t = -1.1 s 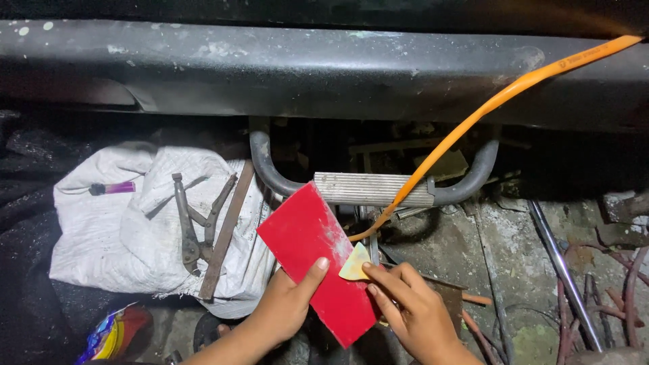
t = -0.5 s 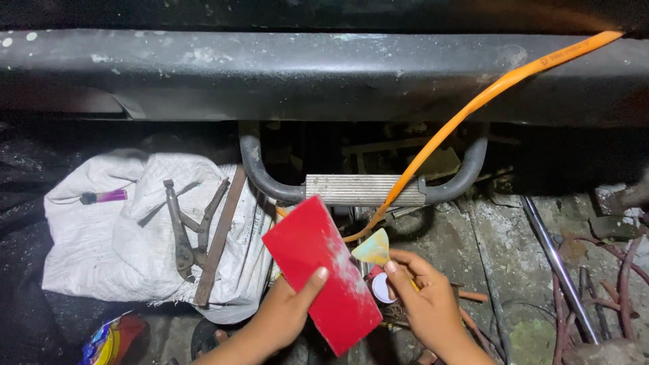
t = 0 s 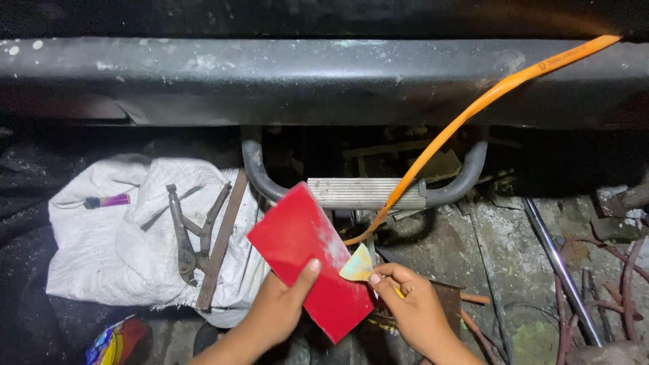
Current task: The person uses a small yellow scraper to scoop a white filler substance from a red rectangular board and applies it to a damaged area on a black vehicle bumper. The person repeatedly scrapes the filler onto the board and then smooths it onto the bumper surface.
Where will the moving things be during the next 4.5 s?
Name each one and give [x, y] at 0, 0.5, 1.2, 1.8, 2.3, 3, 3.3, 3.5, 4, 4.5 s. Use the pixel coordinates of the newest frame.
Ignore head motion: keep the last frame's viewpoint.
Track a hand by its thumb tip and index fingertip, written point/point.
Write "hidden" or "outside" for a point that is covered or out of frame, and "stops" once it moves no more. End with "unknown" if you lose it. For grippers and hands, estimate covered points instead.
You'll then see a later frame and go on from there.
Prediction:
red rectangular board: [311, 263] [331, 282] [322, 261] [289, 179] [277, 135] [263, 121] [263, 125] [265, 130] [268, 137] [272, 137]
small yellow scraper: [360, 267] [374, 250] [387, 230] [399, 190] [412, 32] outside outside outside outside outside
left hand: [315, 264]/[322, 269] [337, 281]/[344, 286] [323, 255]/[333, 257] [281, 181]/[294, 172] [275, 146]/[295, 149] [262, 129]/[280, 124] [260, 132]/[273, 123] [265, 139]/[283, 137] [266, 146]/[289, 151] [271, 147]/[292, 154]
right hand: [373, 276]/[364, 279] [386, 260]/[375, 255] [399, 243]/[392, 243] [408, 210]/[401, 204] [422, 64]/[443, 13] [400, 35]/outside [398, 39]/outside [388, 30]/outside [375, 19]/outside [389, 26]/outside

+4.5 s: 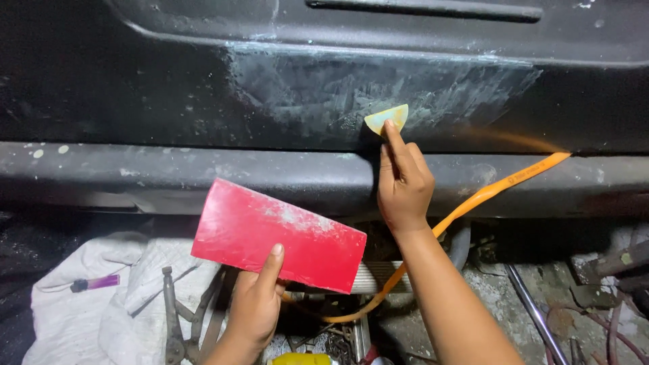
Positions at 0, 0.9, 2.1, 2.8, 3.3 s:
red rectangular board: [279, 237] [276, 239] [273, 247] [276, 264] [328, 360]
small yellow scraper: [388, 122] [386, 116] [372, 119] [416, 149] [407, 348]
left hand: [278, 249]/[297, 252] [275, 250]/[294, 249] [272, 260]/[288, 250] [274, 270]/[283, 258] [327, 348]/[328, 337]
right hand: [386, 150]/[390, 126] [380, 139]/[390, 116] [386, 148]/[372, 120] [423, 181]/[422, 152] outside/[408, 343]

